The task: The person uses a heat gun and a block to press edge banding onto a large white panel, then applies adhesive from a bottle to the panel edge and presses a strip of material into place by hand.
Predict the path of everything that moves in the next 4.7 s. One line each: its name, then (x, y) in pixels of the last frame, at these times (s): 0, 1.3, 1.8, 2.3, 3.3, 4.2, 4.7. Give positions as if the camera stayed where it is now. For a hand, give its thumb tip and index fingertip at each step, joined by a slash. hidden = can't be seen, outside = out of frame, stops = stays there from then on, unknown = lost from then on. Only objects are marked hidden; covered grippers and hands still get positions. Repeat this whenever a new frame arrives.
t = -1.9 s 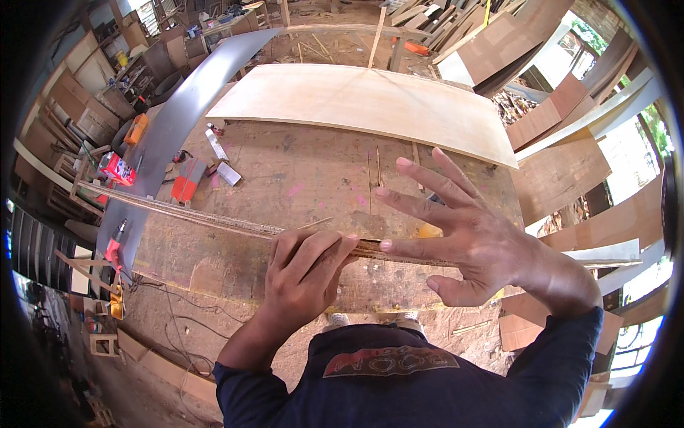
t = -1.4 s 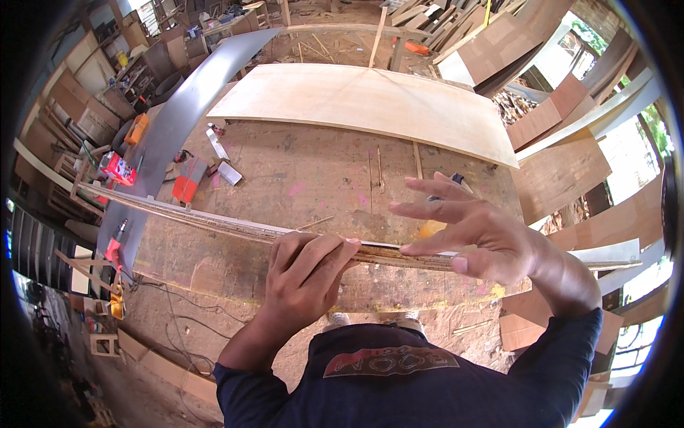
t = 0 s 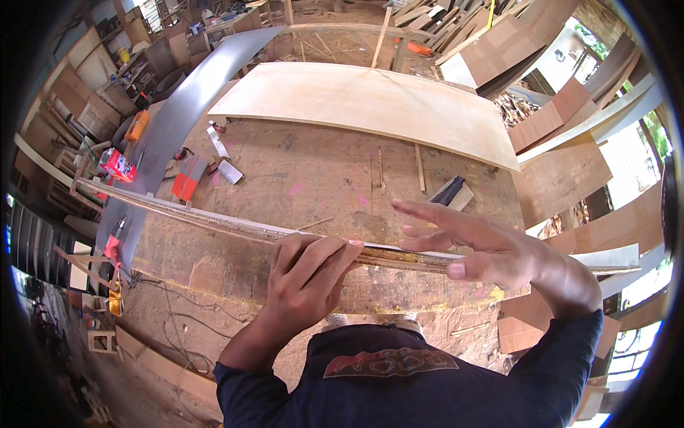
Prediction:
large white laminated plywood panel: (369, 254) (372, 245) (374, 240) (376, 243) (342, 254) (343, 244) (354, 240)
left hand: (346, 263)/(355, 242) (351, 250)/(358, 235) (353, 245)/(360, 230) (351, 248)/(357, 233) (356, 261)/(339, 246) (359, 255)/(331, 235) (358, 250)/(331, 229)
right hand: (447, 277)/(405, 203) (431, 294)/(396, 192) (454, 273)/(410, 234) (460, 264)/(441, 236) (395, 290)/(362, 239) (422, 275)/(379, 242) (441, 271)/(394, 246)

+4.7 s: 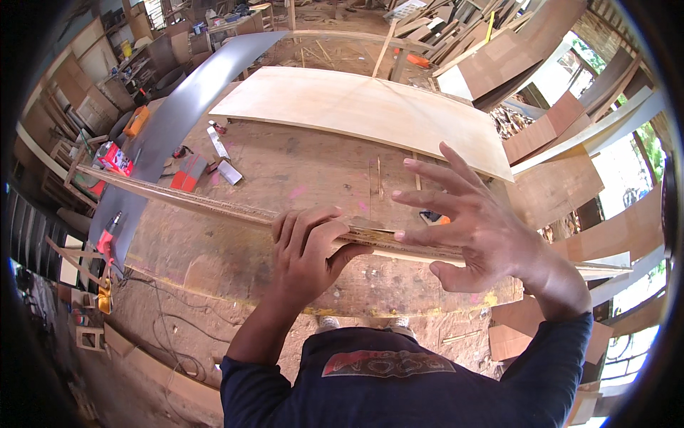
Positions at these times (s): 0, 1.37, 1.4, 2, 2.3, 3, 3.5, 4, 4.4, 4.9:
large white laminated plywood panel: (363, 236) (248, 246) (247, 247) (413, 262) (431, 285) (474, 285) (450, 288) (479, 248) (453, 255) (427, 264)
left hand: (366, 247)/(342, 225) (331, 274)/(313, 252) (329, 276)/(310, 254) (298, 282)/(272, 266) (283, 291)/(259, 280) (274, 279)/(233, 257) (270, 274)/(228, 238) (265, 261)/(224, 227) (268, 269)/(233, 231) (270, 275)/(237, 239)
right hand: (446, 266)/(403, 242) (554, 257)/(566, 232) (555, 258)/(566, 235) (554, 294)/(561, 255) (584, 335)/(594, 297) (614, 345)/(620, 324) (614, 291)/(623, 264) (619, 282)/(618, 252) stops

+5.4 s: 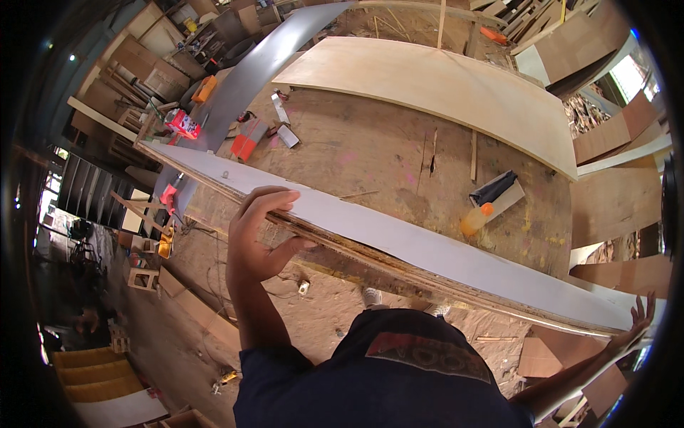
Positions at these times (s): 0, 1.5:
large white laminated plywood panel: (374, 242) (348, 232)
left hand: (312, 239)/(286, 189) (337, 244)/(331, 178)

